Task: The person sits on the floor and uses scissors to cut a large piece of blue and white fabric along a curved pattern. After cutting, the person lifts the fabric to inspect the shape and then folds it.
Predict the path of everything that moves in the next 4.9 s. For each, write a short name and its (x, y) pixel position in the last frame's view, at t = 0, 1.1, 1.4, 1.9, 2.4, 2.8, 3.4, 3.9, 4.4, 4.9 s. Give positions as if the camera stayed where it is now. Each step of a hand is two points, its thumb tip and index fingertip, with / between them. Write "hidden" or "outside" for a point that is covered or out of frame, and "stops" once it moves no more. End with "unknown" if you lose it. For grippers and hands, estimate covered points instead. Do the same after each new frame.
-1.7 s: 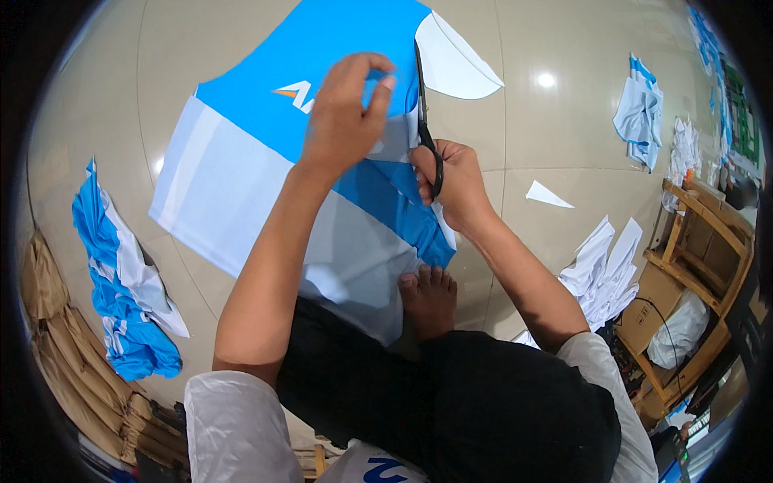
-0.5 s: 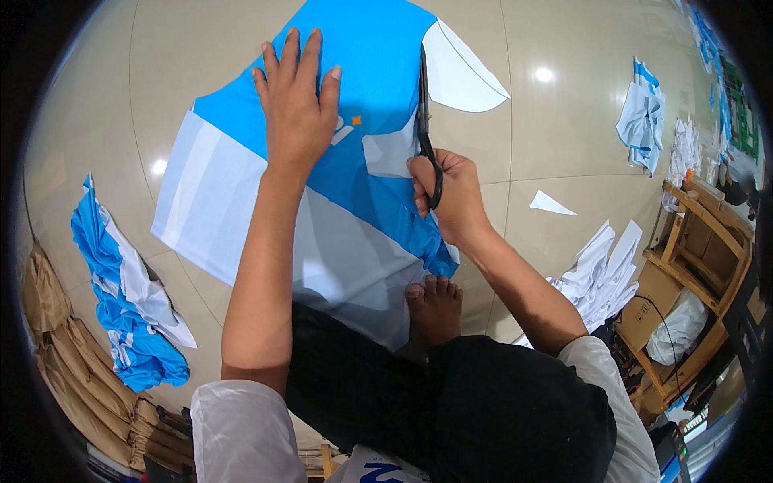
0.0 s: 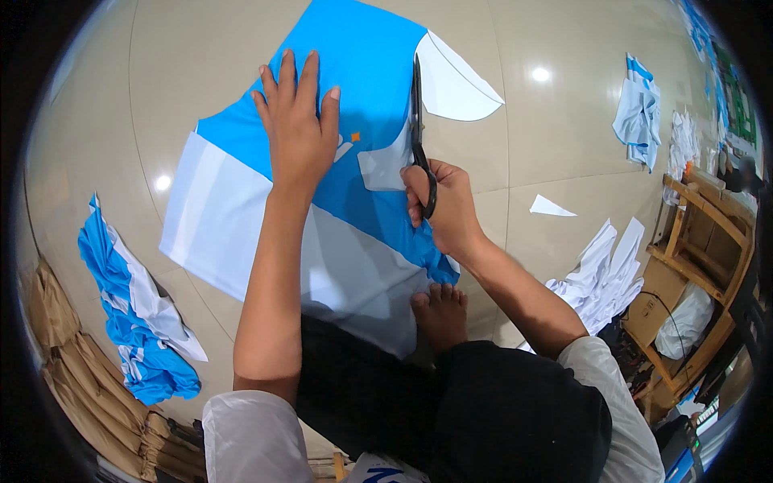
black scissors: (418, 142) (408, 138) (407, 136) (402, 132) (400, 126) (397, 126) (395, 117) (392, 114) (391, 110) (391, 103)
right hand: (404, 172)/(413, 190) (391, 167)/(397, 183) (389, 162)/(397, 181) (382, 159)/(387, 175) (380, 150)/(382, 167) (376, 148)/(379, 165) (370, 138)/(370, 155) (366, 131)/(366, 149) (365, 128)/(363, 146) (366, 120)/(365, 139)

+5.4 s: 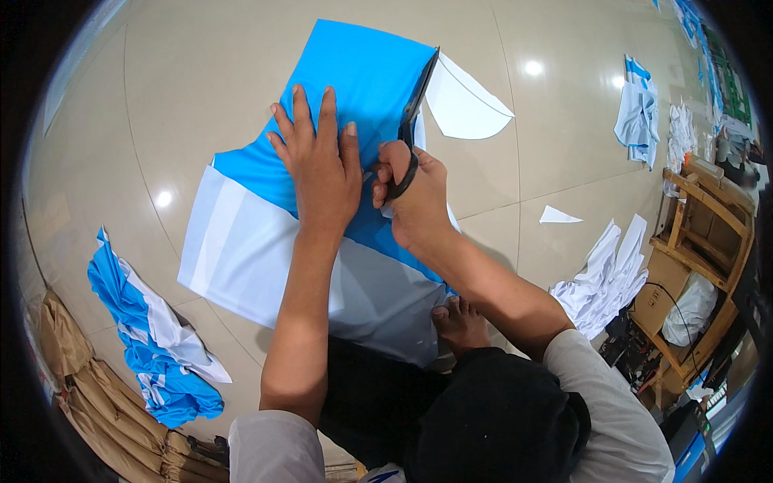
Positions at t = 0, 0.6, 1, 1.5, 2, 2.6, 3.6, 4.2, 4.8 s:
black scissors: (407, 124) (416, 119) (438, 119) (465, 120) (468, 119) (465, 117) (462, 110) (576, 213) (561, 255)
blue and white fabric panel with logo: hidden (335, 218) (337, 218) (337, 220) (335, 218) hidden (328, 215) (300, 175) (305, 193)
white curved fabric offcut: (465, 103) (465, 103) (465, 103) (465, 103) (465, 103) (465, 103) (459, 102) (600, 236) hidden
right hand: (383, 144)/(382, 159) (393, 137)/(394, 153) (425, 144)/(430, 166) (463, 148)/(471, 162) (465, 147)/(476, 159) (463, 146)/(472, 158) (458, 141)/(471, 155) (574, 241)/(580, 235) (553, 270)/(555, 275)

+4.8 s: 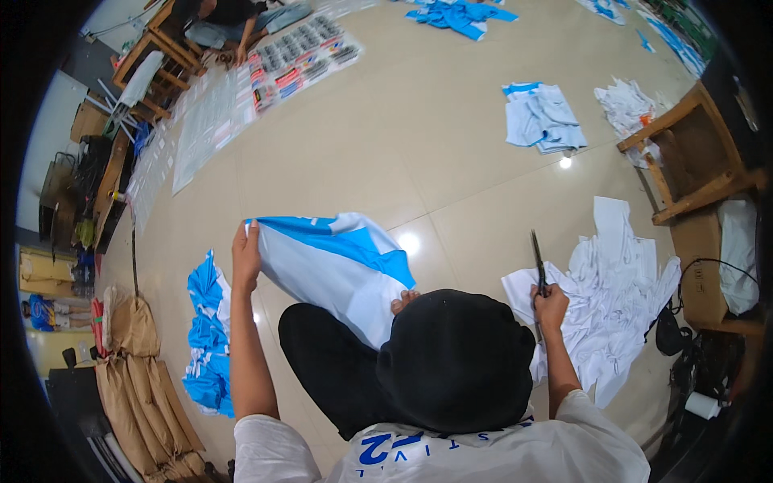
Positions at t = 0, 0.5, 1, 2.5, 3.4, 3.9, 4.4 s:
blue and white fabric panel with logo: (338, 263) (311, 212) (336, 198) (527, 121) stops
large blue and white fabric sheet: (210, 308) (210, 308) (210, 308) (226, 311) (304, 247) (381, 207) (394, 228)
left hand: (254, 223)/(262, 225) (226, 177)/(239, 176) (208, 168)/(224, 156) (269, 355)/(258, 356) (367, 243)/(366, 233) (331, 244)/(335, 238) (411, 257)/(406, 237)
right hand: (537, 286)/(546, 293) (525, 295)/(540, 286) (427, 257)/(432, 190) (455, 257)/(456, 244) (413, 253)/(421, 228) (467, 185)/(463, 179) (376, 207)/(366, 203)

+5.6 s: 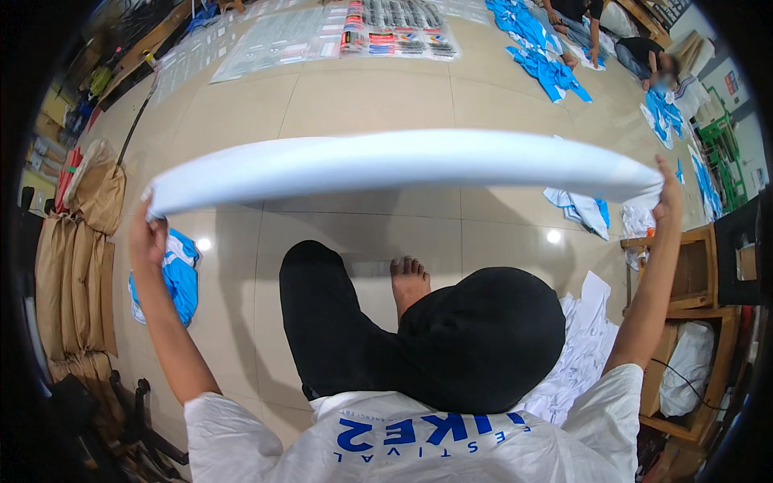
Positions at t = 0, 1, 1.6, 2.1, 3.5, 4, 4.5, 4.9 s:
large blue and white fabric sheet: (405, 159) (384, 190) (403, 178) (437, 174) (428, 124) (390, 151) (393, 164) (382, 158)
left hand: (142, 192)/(149, 189) (266, 227)/(265, 223) (309, 223)/(317, 214) (357, 224)/(347, 192) (59, 139)/(59, 109) (216, 45)/(228, 34) (268, 125)/(252, 110) (266, 249)/(238, 263)
right hand: (658, 157)/(650, 153) (442, 267)/(446, 257) (398, 251)/(406, 218) (387, 221)/(381, 213) (663, 155)/(657, 148) (539, 69)/(547, 73) (513, 150)/(528, 138) (525, 228)/(535, 228)

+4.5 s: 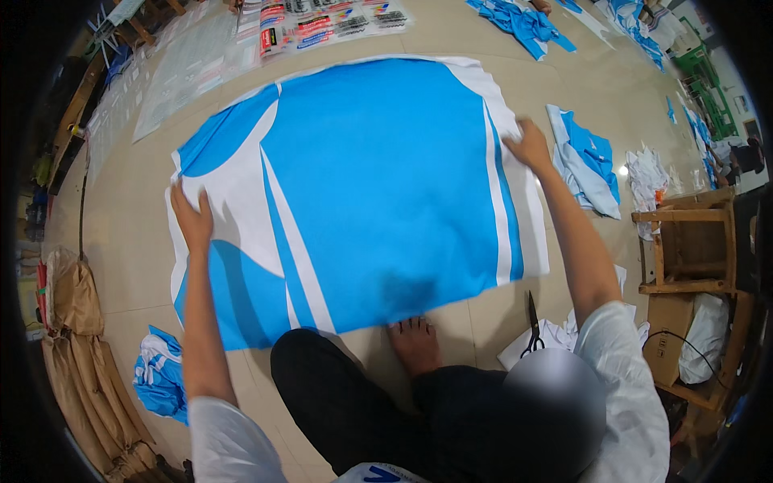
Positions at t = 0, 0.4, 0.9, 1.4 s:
large blue and white fabric sheet: (360, 199) (346, 186) (344, 194) (329, 144)
left hand: (201, 191)/(177, 179) (251, 320)/(229, 341) (238, 323)/(244, 309) (149, 223)/(146, 219)
right hand: (503, 139)/(518, 119) (528, 225)/(538, 220) (552, 238)/(545, 232) (558, 85)/(548, 82)

